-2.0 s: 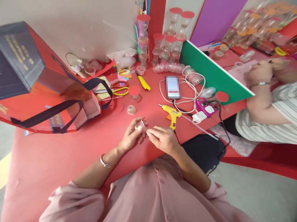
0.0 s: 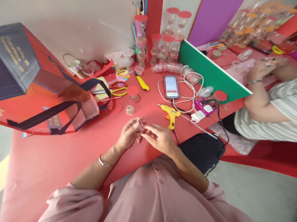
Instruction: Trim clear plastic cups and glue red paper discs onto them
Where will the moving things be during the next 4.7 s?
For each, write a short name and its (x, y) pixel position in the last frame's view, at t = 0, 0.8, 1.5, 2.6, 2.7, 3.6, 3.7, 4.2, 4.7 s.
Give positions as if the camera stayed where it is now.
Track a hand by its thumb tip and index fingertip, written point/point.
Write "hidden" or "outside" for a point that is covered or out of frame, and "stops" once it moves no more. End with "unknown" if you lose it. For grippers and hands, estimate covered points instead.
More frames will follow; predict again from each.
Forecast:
right hand: (145, 134)/(144, 130) (146, 133)/(144, 135) (153, 126)/(151, 127) (148, 132)/(144, 134) (148, 131)/(145, 134) (146, 133)/(142, 133) (146, 133)/(142, 135) (146, 133)/(143, 135) (152, 127)/(149, 128)

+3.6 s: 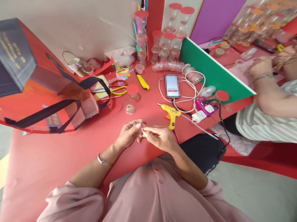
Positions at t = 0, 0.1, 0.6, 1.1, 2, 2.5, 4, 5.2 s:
left hand: (141, 125)/(145, 122) (141, 125)/(145, 122) (142, 125)/(144, 122) (138, 126)/(143, 121) (136, 122)/(141, 119) (137, 124)/(142, 122) (139, 124)/(142, 122) (134, 121)/(143, 121)
right hand: (146, 133)/(141, 133) (146, 133)/(141, 135) (146, 133)/(142, 135) (152, 127)/(149, 127) (145, 132)/(144, 137) (142, 130)/(137, 129) (145, 128)/(144, 133) (150, 125)/(149, 132)

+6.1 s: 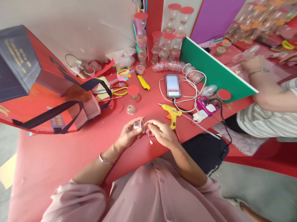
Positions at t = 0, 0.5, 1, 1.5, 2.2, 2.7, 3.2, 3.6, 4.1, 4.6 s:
left hand: (141, 128)/(144, 118) (139, 125)/(144, 118) (137, 122)/(144, 119) (138, 124)/(144, 118) (141, 128)/(142, 121) (141, 128)/(141, 121) (142, 130)/(144, 123) (140, 128)/(143, 121) (136, 123)/(139, 116) (140, 128)/(142, 118)
right hand: (149, 124)/(145, 127) (142, 131)/(143, 131) (145, 131)/(141, 130) (144, 130)/(143, 131) (146, 130)/(145, 135) (147, 127)/(146, 130) (143, 135)/(148, 134) (141, 133)/(147, 136) (145, 133)/(145, 134) (141, 128)/(144, 131)

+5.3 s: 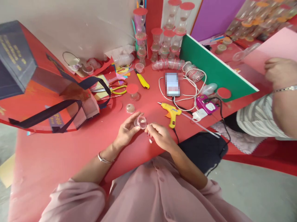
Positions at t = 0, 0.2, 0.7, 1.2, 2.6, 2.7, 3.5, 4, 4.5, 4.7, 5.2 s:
small clear plastic cup with pink rim: (141, 122) (142, 122) (142, 124) (141, 126) (143, 125) (143, 125) (141, 125) (140, 125) (143, 126) stops
left hand: (140, 127)/(139, 114) (141, 129)/(139, 115) (143, 130)/(141, 117) (145, 131)/(142, 120) stops
right hand: (147, 125)/(146, 133) (147, 128)/(146, 133) (146, 127)/(147, 130) (147, 126)/(149, 131) (149, 129)/(148, 130) (150, 129)/(148, 130) (150, 132)/(149, 135) (148, 128)/(148, 130) (148, 124)/(146, 122) (146, 124)/(147, 126) (149, 123)/(151, 129)

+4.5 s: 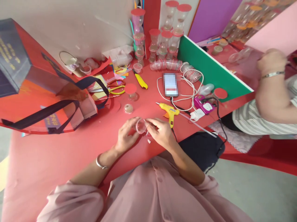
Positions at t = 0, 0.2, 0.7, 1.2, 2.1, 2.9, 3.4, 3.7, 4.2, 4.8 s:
small clear plastic cup with pink rim: (141, 126) (142, 128) (141, 126) (142, 127) (136, 132) (138, 134) (137, 133) (134, 130) stops
left hand: (141, 129)/(140, 119) (142, 130)/(142, 121) (144, 131)/(143, 120) (145, 132)/(142, 120) (139, 139)/(133, 126) (140, 139)/(138, 129) (140, 140)/(135, 128) (136, 136)/(132, 124) (128, 130)/(134, 125) (128, 129)/(134, 125)
right hand: (146, 124)/(144, 122) (144, 124)/(145, 126) (147, 123)/(149, 129) (149, 126)/(146, 127) (152, 127)/(149, 130) (145, 131)/(143, 134) (150, 129)/(147, 132) (147, 129)/(144, 129) (141, 132)/(142, 132) (136, 131)/(138, 133)

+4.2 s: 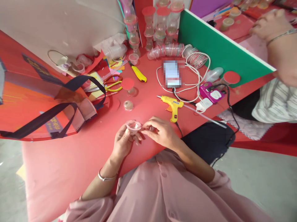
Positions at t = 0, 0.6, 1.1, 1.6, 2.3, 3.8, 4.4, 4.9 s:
left hand: (129, 129)/(135, 122) (129, 128)/(135, 122) (134, 129)/(137, 126) (134, 128)/(138, 126) (135, 128)/(138, 127) (131, 131)/(137, 124) stops
right hand: (143, 130)/(144, 129) (138, 130)/(140, 131) (136, 134)/(139, 142) (140, 134)/(137, 139) (140, 133)/(139, 137) (141, 134)/(138, 136) stops

